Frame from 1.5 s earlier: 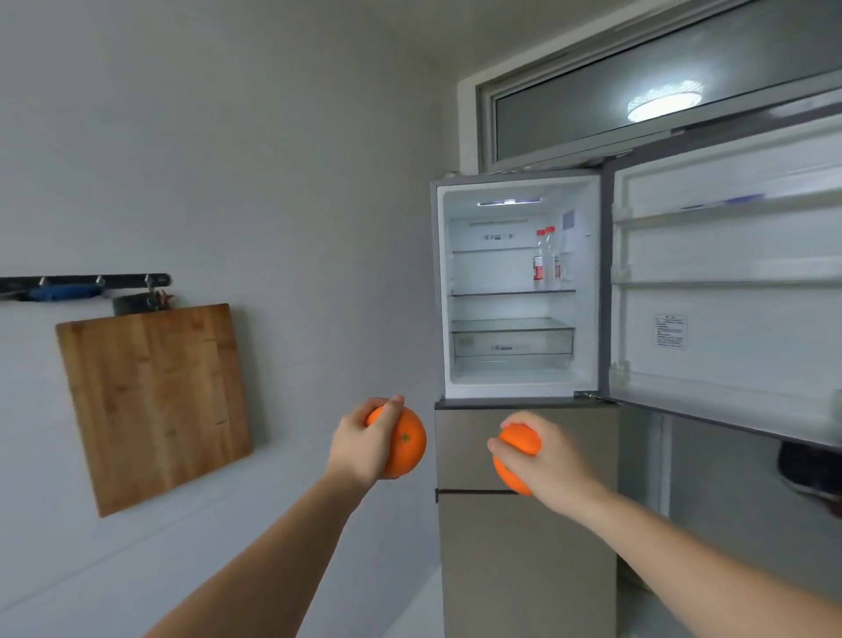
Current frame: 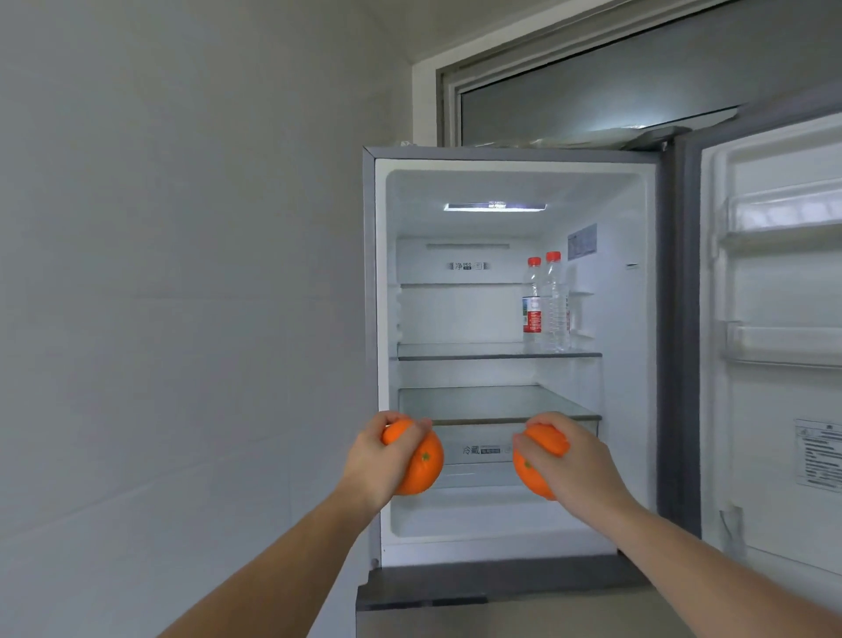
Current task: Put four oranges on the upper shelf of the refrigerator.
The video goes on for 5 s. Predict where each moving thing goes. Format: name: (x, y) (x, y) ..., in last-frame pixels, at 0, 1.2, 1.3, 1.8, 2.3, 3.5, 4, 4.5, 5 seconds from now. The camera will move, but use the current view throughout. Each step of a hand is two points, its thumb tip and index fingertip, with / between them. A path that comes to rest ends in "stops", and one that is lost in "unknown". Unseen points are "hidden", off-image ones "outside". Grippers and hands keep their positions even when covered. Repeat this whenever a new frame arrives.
large orange: (410, 456) (476, 329) (475, 329) (470, 335) (463, 333) (434, 331) (433, 332) stops
small orange: (542, 459) (528, 333) (523, 332) (515, 338) (511, 339) (457, 335) stops
left hand: (424, 415)/(412, 414) (478, 303)/(481, 303) (479, 303)/(480, 302) (473, 309)/(466, 317) (473, 332)/(464, 318) (430, 330)/(428, 323) (425, 331)/(424, 325) (460, 334)/(445, 332) (477, 369)/(470, 355)
right hand: (514, 433)/(521, 425) (514, 321)/(529, 313) (510, 319)/(529, 314) (504, 325)/(518, 320) (503, 341)/(506, 320) (465, 330)/(460, 326) (464, 336)/(462, 325) (475, 339)/(477, 326) (506, 354)/(520, 340)

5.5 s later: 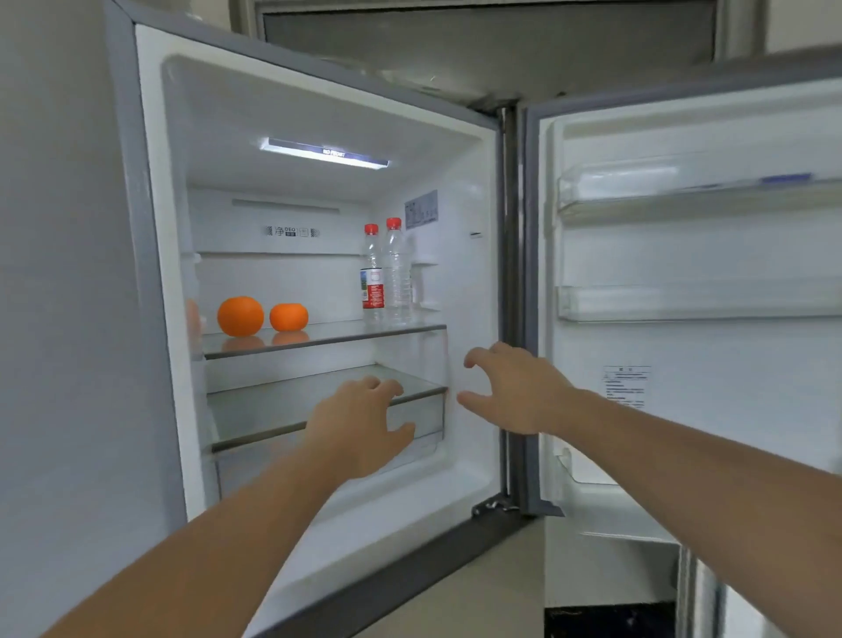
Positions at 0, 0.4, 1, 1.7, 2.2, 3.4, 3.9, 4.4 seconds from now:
left hand: (417, 414)/(404, 379) (729, 507)/(692, 455) unknown
right hand: (456, 390)/(464, 356) (835, 496)/(818, 444) unknown

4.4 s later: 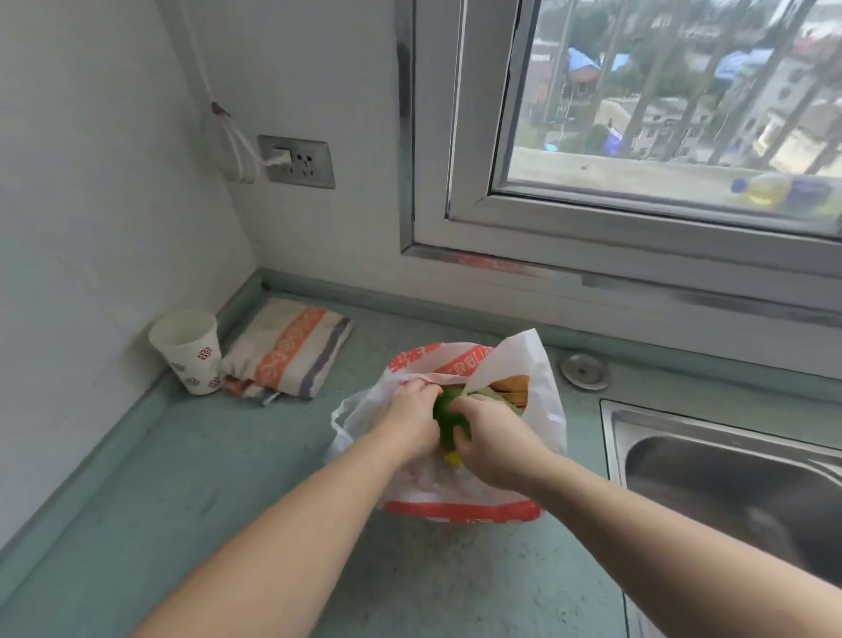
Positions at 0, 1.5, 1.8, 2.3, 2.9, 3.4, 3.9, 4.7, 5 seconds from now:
small orange: hidden (437, 406) (430, 404) (447, 359) outside hidden hidden hidden hidden
large orange: hidden (440, 359) (456, 375) (533, 355) hidden hidden hidden hidden hidden
left hand: (431, 417)/(439, 387) (441, 429)/(432, 369) (445, 434)/(440, 392) (475, 401)/(469, 339) unknown
right hand: (458, 421)/(445, 422) (432, 374)/(440, 370) (444, 396)/(451, 359) (509, 390)/(511, 318) unknown

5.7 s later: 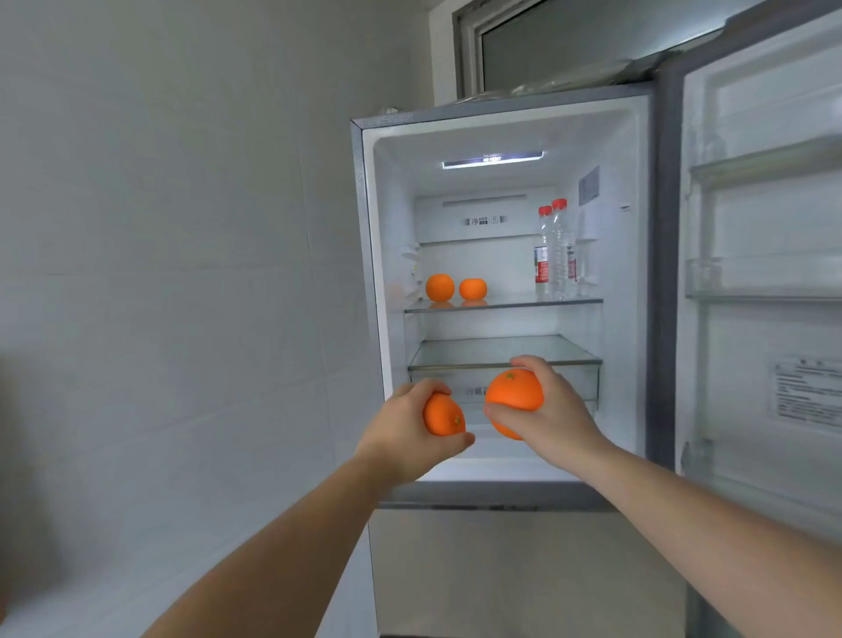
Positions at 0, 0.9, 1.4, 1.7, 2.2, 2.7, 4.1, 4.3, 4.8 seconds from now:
small orange: (442, 417) (456, 292) (450, 295) (452, 292) (447, 294) (448, 294) (444, 289) stops
large orange: (516, 401) (492, 298) (492, 290) (482, 290) (484, 288) (480, 288) (468, 288) stops
left hand: (473, 433)/(450, 389) (458, 291)/(442, 274) (459, 283)/(451, 274) (461, 290)/(450, 271) (458, 288)/(446, 275) (456, 292)/(444, 275) (447, 285)/(443, 272) (451, 282)/(448, 265) (456, 293)/(459, 276)
right hand: (484, 407)/(507, 357) (468, 286)/(485, 277) (475, 287)/(478, 272) (472, 292)/(473, 271) (473, 281)/(472, 273) (469, 283)/(473, 267) (458, 281)/(472, 259) (464, 282)/(477, 260) (467, 287)/(481, 267)

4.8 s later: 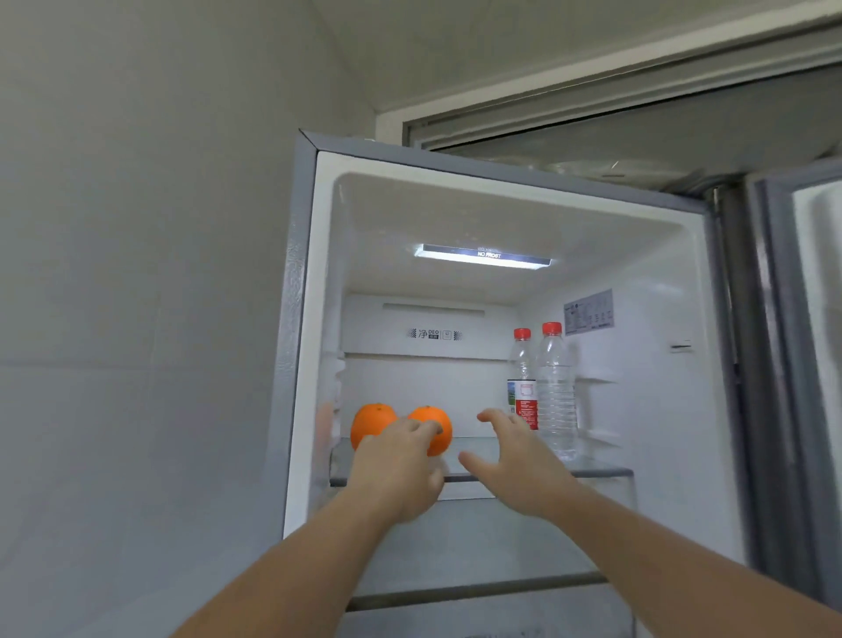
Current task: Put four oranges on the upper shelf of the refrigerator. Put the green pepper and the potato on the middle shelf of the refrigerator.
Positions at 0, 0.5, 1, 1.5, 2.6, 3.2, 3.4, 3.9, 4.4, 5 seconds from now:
left hand: (439, 454)/(439, 421) (487, 577)/(490, 509) outside unknown
right hand: (459, 446)/(475, 409) (562, 599)/(573, 521) unknown

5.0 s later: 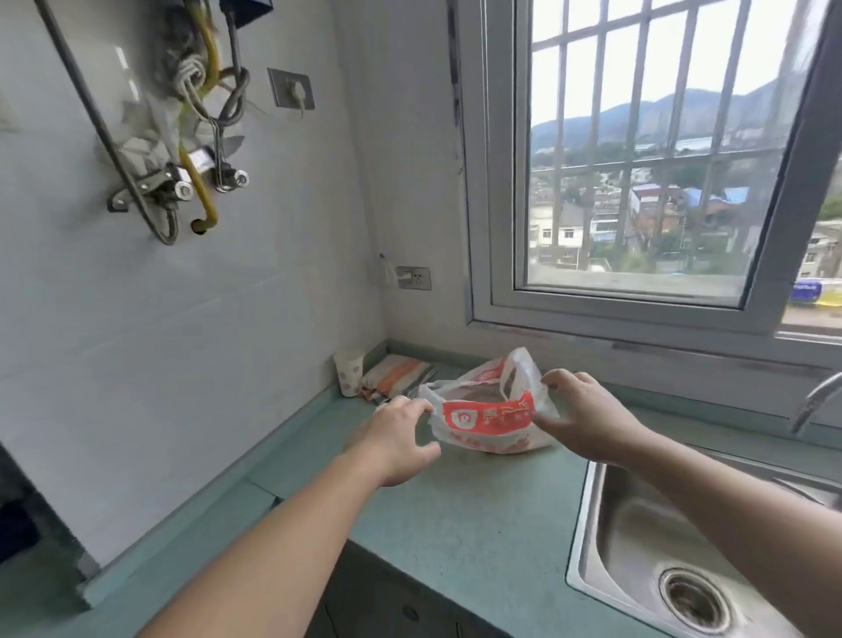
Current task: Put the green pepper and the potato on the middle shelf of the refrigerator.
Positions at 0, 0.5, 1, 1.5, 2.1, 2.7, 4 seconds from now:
green pepper: hidden (497, 399) (497, 399) (497, 399) (497, 401) (497, 397) (463, 297)
potato: hidden (505, 368) (505, 368) (505, 368) (511, 366) (509, 373) (501, 308)
left hand: (440, 439)/(435, 404) (442, 390)/(442, 374) (466, 388)/(474, 388) (519, 423)/(519, 404) (507, 425)/(509, 403) (511, 424)/(506, 405) (488, 312)/(477, 298)
right hand: (526, 411)/(538, 377) (493, 370)/(503, 352) (500, 396)/(487, 398) (527, 399)/(531, 389) (524, 387)/(520, 380) (509, 397)/(514, 391) (498, 295)/(512, 305)

